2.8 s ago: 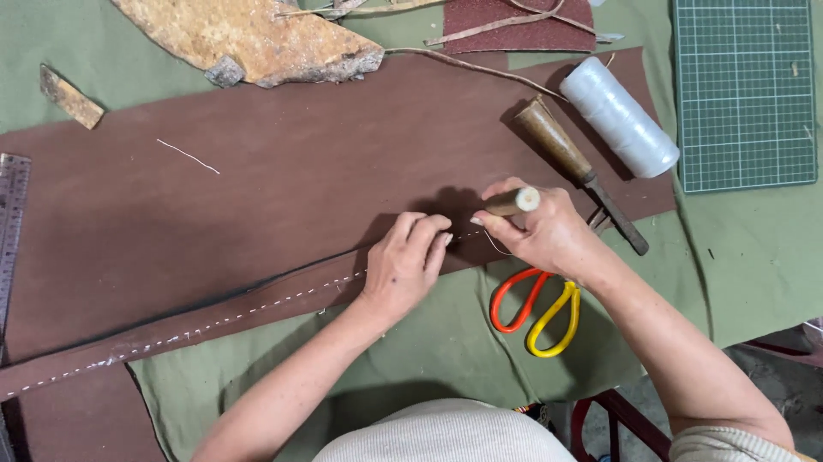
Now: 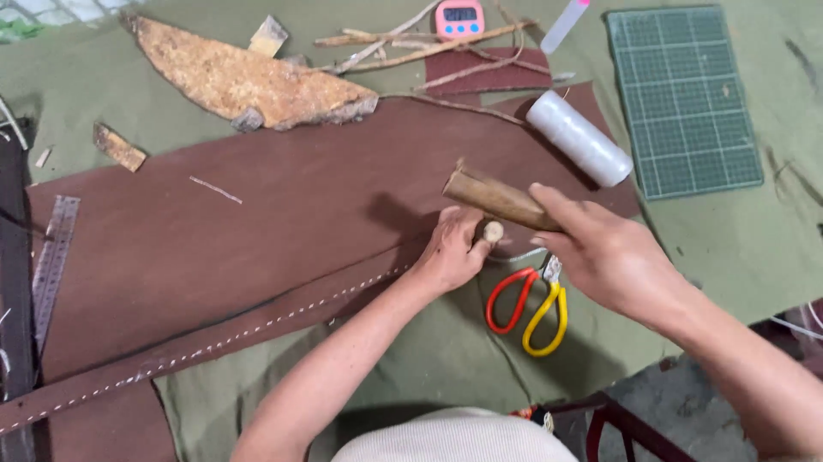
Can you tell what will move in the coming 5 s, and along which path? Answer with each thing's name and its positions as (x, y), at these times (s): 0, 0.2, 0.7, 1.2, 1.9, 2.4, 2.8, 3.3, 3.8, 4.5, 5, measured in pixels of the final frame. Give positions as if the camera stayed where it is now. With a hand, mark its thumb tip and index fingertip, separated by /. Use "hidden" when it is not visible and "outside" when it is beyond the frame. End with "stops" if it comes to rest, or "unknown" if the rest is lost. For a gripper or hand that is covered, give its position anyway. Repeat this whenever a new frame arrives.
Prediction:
awl with a light wooden handle: (490, 232) (486, 225) (485, 231) (487, 216) (501, 211) (501, 203) (504, 223) (511, 220) (509, 230) (525, 228) (532, 223)
chisel with a thick brown wooden handle: (530, 213) (568, 152) (559, 176) stops
left hand: (496, 230)/(494, 227) (506, 232)/(495, 221) (498, 235)/(493, 222) (454, 264)/(466, 235) (444, 272)/(463, 229) (444, 268)/(463, 228) (447, 270)/(462, 229) (452, 268)/(463, 227) (457, 264)/(464, 227) (449, 268)/(461, 225) (456, 262)/(462, 228)
right hand: (549, 239)/(552, 184) (558, 178)/(577, 144) (504, 235)/(472, 206) (490, 234)/(473, 213) (515, 220)/(500, 203) (526, 214)/(513, 195) (491, 231)/(526, 212) (499, 226)/(512, 205) (500, 240)/(505, 218) (527, 227)/(547, 209) (503, 223)/(514, 212)

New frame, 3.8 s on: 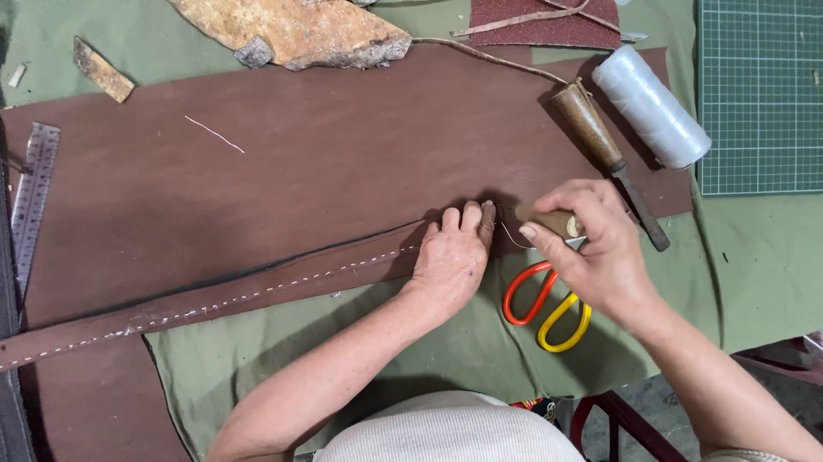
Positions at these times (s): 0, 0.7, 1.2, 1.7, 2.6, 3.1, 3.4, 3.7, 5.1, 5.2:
awl with a light wooden handle: (547, 221) (564, 217) (573, 213) (564, 217) (552, 177) (562, 209) (558, 200) (540, 250) (595, 219) (586, 215)
left hand: (476, 245)/(488, 206) (466, 249)/(486, 203) (475, 243)/(486, 206) (474, 242)/(485, 205) (469, 243)/(484, 206) (481, 219)/(478, 221) (479, 220)/(476, 218) (481, 218)/(479, 216) (488, 216)/(483, 206) (487, 216)/(482, 206)
right hand: (534, 230)/(544, 206) (567, 217)/(594, 199) (539, 209)/(552, 197) (526, 214)/(553, 200) (502, 178)/(533, 183) (527, 219)/(537, 193) (526, 206)/(544, 186) (537, 248)/(505, 258) (588, 227)/(605, 206) (579, 221)/(591, 204)

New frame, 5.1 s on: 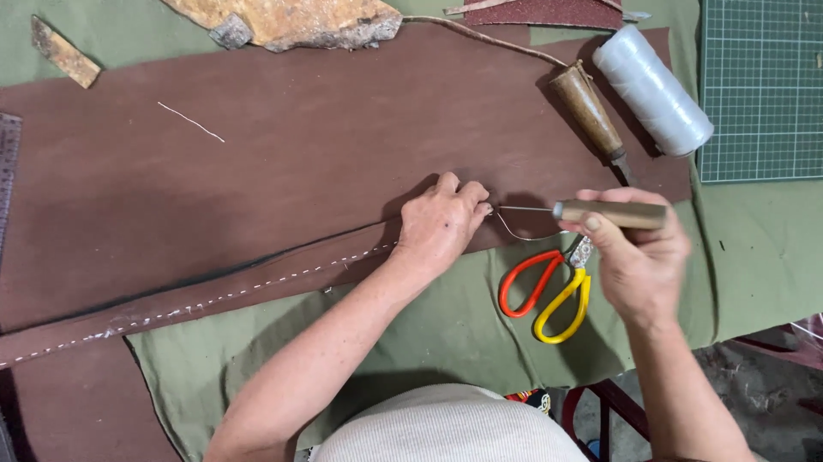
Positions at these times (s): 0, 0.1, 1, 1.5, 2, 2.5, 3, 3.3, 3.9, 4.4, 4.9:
awl with a light wooden handle: (597, 213) (586, 208) (582, 200) (581, 185) (579, 179) (560, 176) (539, 201) (540, 199) (536, 196) (532, 196) (512, 200)
chisel with a thick brown wooden handle: (611, 146) (611, 146) (611, 146) (611, 146) (611, 146) (611, 146) (611, 146) (611, 146) (650, 137) outside (588, 202)
left hand: (483, 208)/(478, 197) (483, 208)/(478, 198) (483, 209)/(477, 199) (483, 210)/(476, 201) (483, 210)/(477, 199) (478, 213)/(473, 202) (567, 221)/(569, 161) (566, 218)/(570, 180) (554, 213)/(554, 182) (554, 219)/(546, 186) (541, 212)/(537, 185)
right hand: (589, 222)/(607, 200) (579, 214)/(592, 196) (575, 202)/(586, 187) (573, 187)/(585, 174) (569, 180)/(578, 169) (529, 193)/(549, 169) (521, 212)/(529, 202) (528, 216)/(529, 186) (642, 174)/(680, 114) outside (598, 227)/(606, 165)

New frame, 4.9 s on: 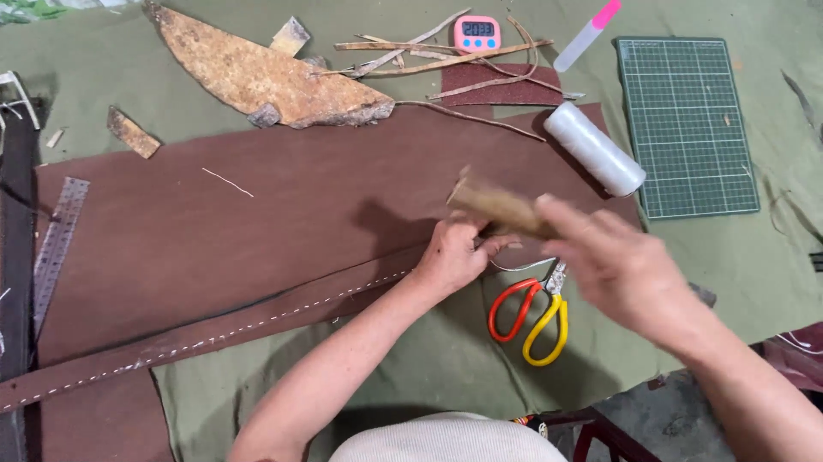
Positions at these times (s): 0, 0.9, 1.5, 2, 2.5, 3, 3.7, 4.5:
awl with a light wooden handle: (490, 230) (500, 224) (505, 216) (510, 225) (506, 223) (503, 221) (493, 241) (538, 259)
chisel with a thick brown wooden handle: (547, 225) (569, 186) stops
left hand: (514, 238)/(508, 217) (476, 241)/(476, 224) (459, 251)/(469, 236) stops
right hand: (556, 244)/(553, 195) (509, 223)/(493, 203) (505, 219)/(503, 195) (499, 232)/(502, 206) (503, 231)/(510, 205) (496, 233)/(515, 203) (486, 249)/(499, 224) (513, 269)/(514, 259)

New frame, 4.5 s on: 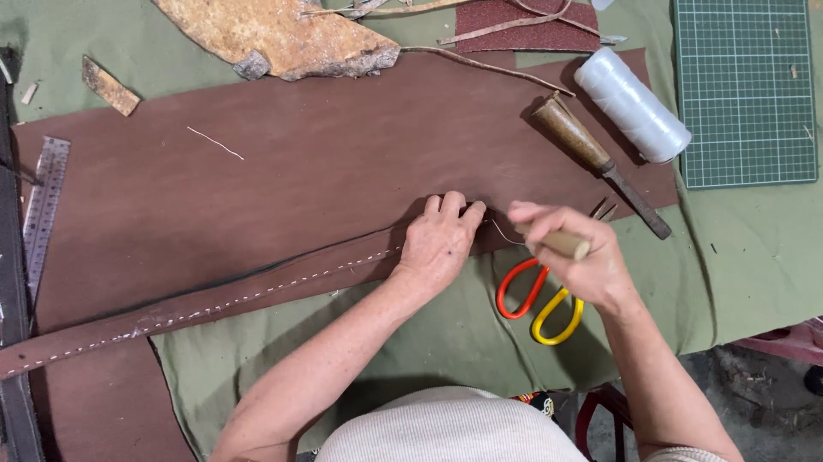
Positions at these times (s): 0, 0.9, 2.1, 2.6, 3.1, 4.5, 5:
awl with a light wooden handle: (553, 239) (493, 215) (554, 189) (576, 213) (574, 206) (526, 193) (535, 193)
right hand: (525, 248)/(526, 238) (483, 221)/(472, 207) (523, 205)/(541, 180) (570, 206)/(594, 200) (570, 196)/(585, 192) (502, 212)/(514, 179) (514, 208)/(527, 177)

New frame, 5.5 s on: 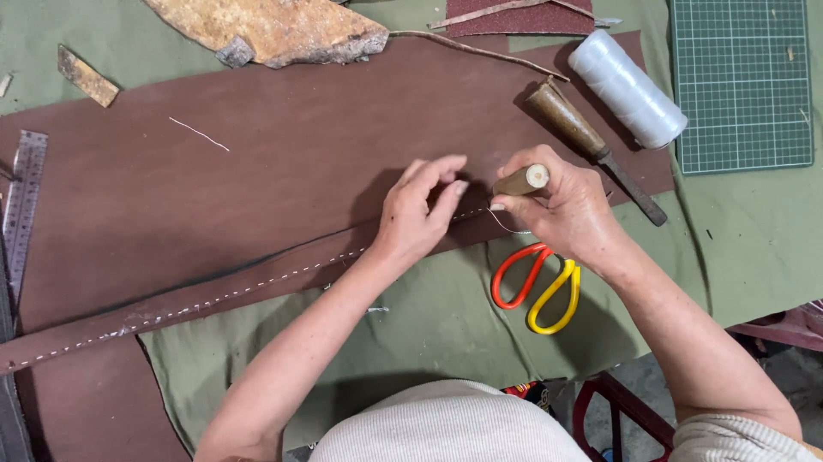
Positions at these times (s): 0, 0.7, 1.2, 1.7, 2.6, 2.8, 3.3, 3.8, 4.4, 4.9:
awl with a light wooden handle: (518, 182) (498, 186) (508, 187) (507, 193) (513, 194) (516, 197) (522, 195) (509, 186) (504, 194) (509, 195)
chisel with a thick brown wooden handle: (594, 148) (594, 148) (599, 155) (591, 228) (613, 161) (705, 178) (650, 153) (611, 134) (598, 146) (598, 146)
left hand: (463, 190)/(465, 163) (522, 200)/(524, 165) (529, 207)/(528, 172) (527, 209)/(533, 179) (533, 213)/(531, 179) (531, 211)/(536, 189) (535, 211)/(538, 179) (539, 203)/(540, 168) (533, 211)/(533, 181) (538, 209)/(535, 182)
right hand: (500, 203)/(508, 171) (565, 167)/(567, 139) (585, 166)/(601, 125) (614, 197)/(624, 148) (617, 172)/(629, 130) (678, 197)/(718, 138) (639, 167)/(652, 127) (586, 154)/(597, 127) (509, 240)/(511, 224) (503, 241)/(499, 231)

